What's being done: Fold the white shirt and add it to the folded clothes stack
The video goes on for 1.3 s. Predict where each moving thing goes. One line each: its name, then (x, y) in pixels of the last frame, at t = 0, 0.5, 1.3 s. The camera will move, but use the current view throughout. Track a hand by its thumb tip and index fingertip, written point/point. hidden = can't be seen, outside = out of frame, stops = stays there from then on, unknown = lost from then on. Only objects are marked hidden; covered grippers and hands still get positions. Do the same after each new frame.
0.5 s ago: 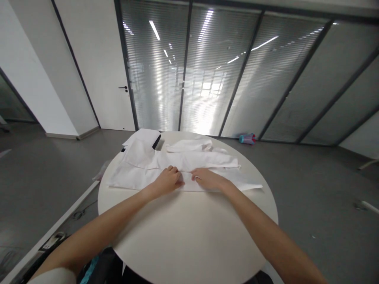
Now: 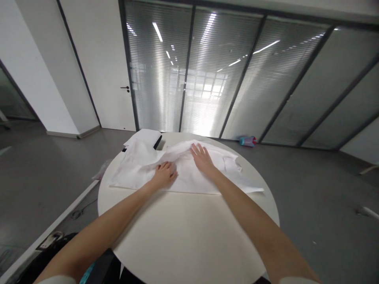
white shirt: (185, 167) (183, 177) (177, 198)
left hand: (177, 173)/(176, 171) (170, 233)/(172, 227) (165, 194)/(168, 186)
right hand: (197, 157)/(190, 150) (195, 147)/(194, 148) (199, 149)/(198, 146)

